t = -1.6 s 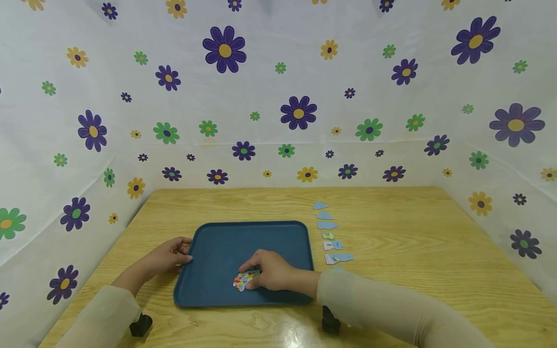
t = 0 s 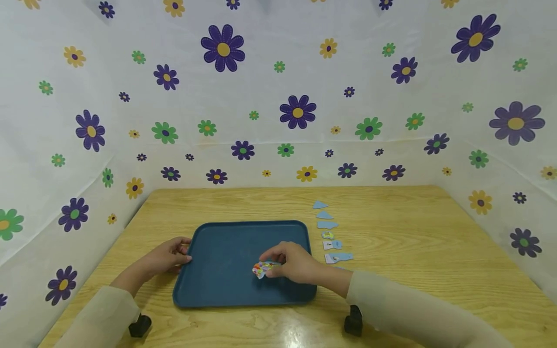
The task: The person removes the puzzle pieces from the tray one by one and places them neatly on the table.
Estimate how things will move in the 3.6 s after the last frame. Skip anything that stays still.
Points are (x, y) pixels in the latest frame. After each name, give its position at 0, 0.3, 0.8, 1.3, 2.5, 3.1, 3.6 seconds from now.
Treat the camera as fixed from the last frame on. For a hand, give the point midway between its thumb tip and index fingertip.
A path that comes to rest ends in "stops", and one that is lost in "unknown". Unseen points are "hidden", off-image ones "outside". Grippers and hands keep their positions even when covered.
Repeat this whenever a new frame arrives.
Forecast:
colorful patterned puzzle piece: (265, 269) (278, 265) (314, 263) (333, 276) (343, 291) stops
right hand: (265, 265) (278, 261) (311, 261) (329, 271) (339, 286) stops

